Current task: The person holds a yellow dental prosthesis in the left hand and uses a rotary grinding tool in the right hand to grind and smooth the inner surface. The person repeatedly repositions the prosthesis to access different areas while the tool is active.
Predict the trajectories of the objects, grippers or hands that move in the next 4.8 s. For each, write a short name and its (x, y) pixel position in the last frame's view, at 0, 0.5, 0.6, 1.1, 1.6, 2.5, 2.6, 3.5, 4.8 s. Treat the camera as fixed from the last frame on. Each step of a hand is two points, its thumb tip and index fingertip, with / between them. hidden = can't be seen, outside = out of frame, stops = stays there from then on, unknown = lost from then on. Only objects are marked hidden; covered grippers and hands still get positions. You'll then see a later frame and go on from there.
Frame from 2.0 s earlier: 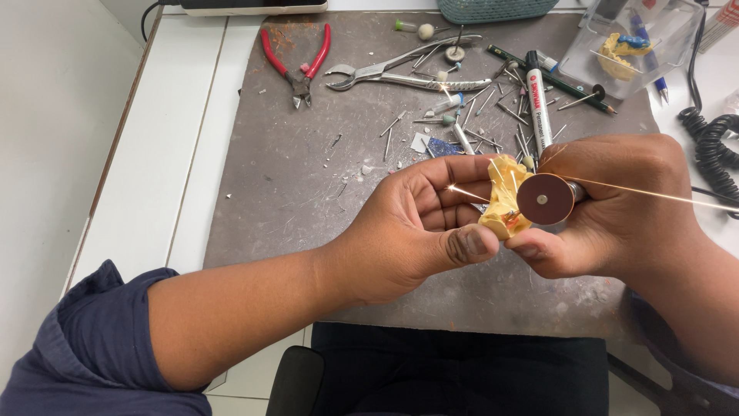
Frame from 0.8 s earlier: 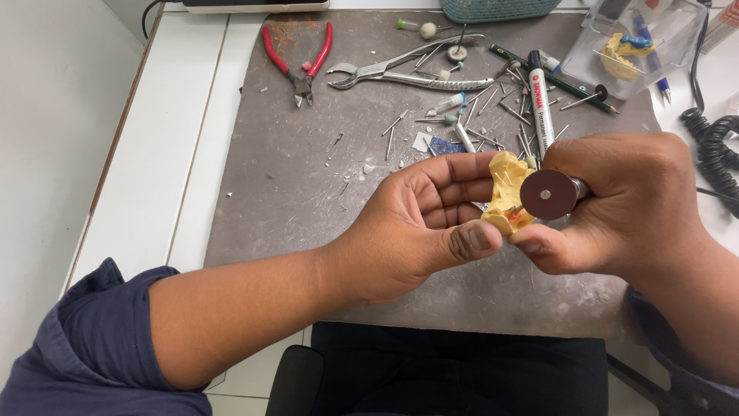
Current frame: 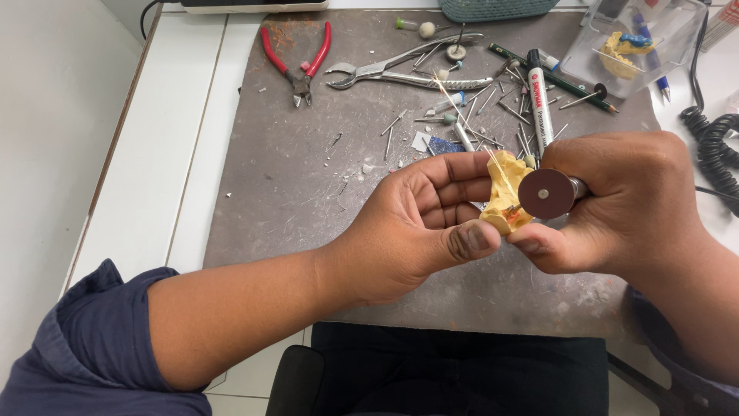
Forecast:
rotary grinding tool with brown disc: (557, 192) (558, 191) (558, 191) (556, 191) (555, 189) (565, 197) (562, 199) (536, 205) (537, 202)
left hand: (494, 233)/(502, 165) (495, 233)/(503, 162) (495, 231)/(504, 163) (493, 229)/(501, 160) (492, 232)/(501, 162) (481, 225)/(508, 172) (486, 229)/(504, 164) (477, 232)/(490, 162) (470, 227)/(500, 168)
right hand: (504, 238)/(573, 204) (504, 236)/(567, 202) (505, 236)/(568, 202) (503, 233)/(560, 201) (503, 236)/(567, 199) (502, 247)/(557, 199) (500, 242)/(556, 200) (485, 243)/(548, 201) (485, 246)/(551, 207)

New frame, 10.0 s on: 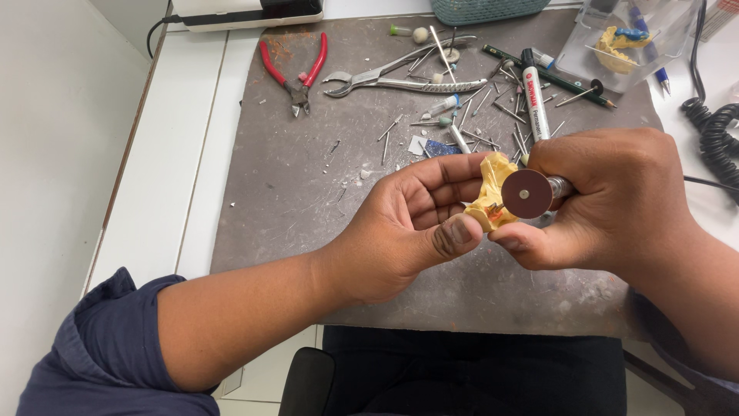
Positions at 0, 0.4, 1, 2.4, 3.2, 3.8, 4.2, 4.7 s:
yellow dental prosthesis model: (491, 193) (491, 194) (491, 194) (482, 216) (488, 220) (487, 221) (480, 208) (471, 188)
rotary grinding tool with brown disc: (539, 192) (539, 193) (540, 194) (533, 212) (537, 217) (531, 218) (554, 196) (565, 136)
left hand: (471, 226)/(494, 167) (472, 227)/(495, 168) (474, 226)/(492, 167) (440, 197)/(483, 200) (464, 216)/(492, 202) (465, 221)/(472, 193) (455, 197)/(461, 181) (458, 181)/(456, 174)
right hand: (488, 239)/(545, 196) (488, 237)/(545, 197) (487, 238)/(546, 201) (486, 259)/(544, 211) (488, 266)/(549, 217) (483, 272)/(547, 219) (504, 256)/(551, 204) (526, 167)/(560, 177)

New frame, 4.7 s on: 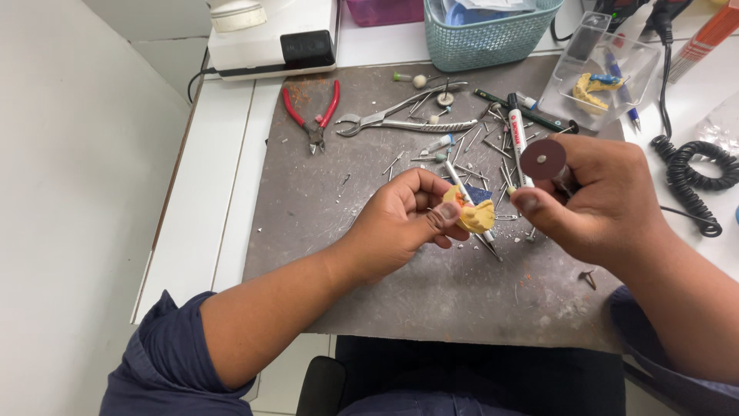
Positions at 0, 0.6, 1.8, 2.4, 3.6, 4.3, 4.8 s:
yellow dental prosthesis model: (469, 211) (467, 218) (485, 236) (485, 238) (487, 246) stops
rotary grinding tool with brown disc: (550, 166) (523, 209) (532, 229) stops
left hand: (456, 205)/(456, 198) (433, 208)/(451, 191) (456, 224)/(476, 208) (456, 232)/(480, 224) (463, 245)/(469, 244) (463, 245)/(474, 239) (467, 246)/(483, 244)
right hand: (515, 194)/(548, 202) (477, 264)/(531, 220) (491, 289)/(536, 233) (487, 293)/(537, 241) (488, 298)/(541, 242) (489, 298)/(532, 237) (492, 298)/(548, 241)

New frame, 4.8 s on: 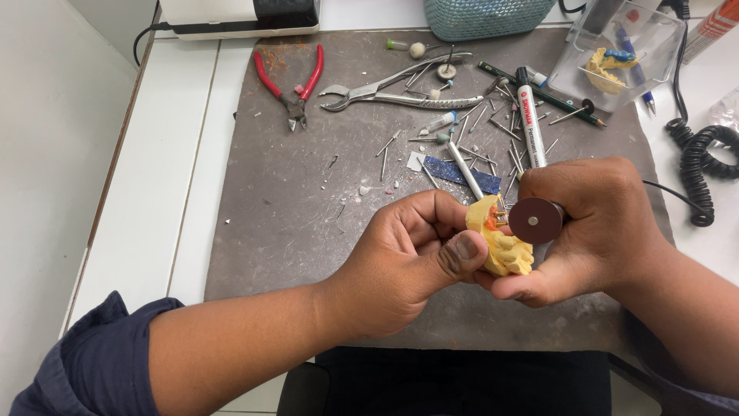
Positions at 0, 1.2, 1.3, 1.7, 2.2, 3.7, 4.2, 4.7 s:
right hand: (495, 295)/(551, 232) (497, 291)/(548, 231) (495, 291)/(537, 227) (495, 288)/(546, 230) (495, 290)/(543, 229) (493, 286)/(546, 229) (495, 284)/(554, 226) (496, 287)/(555, 224)

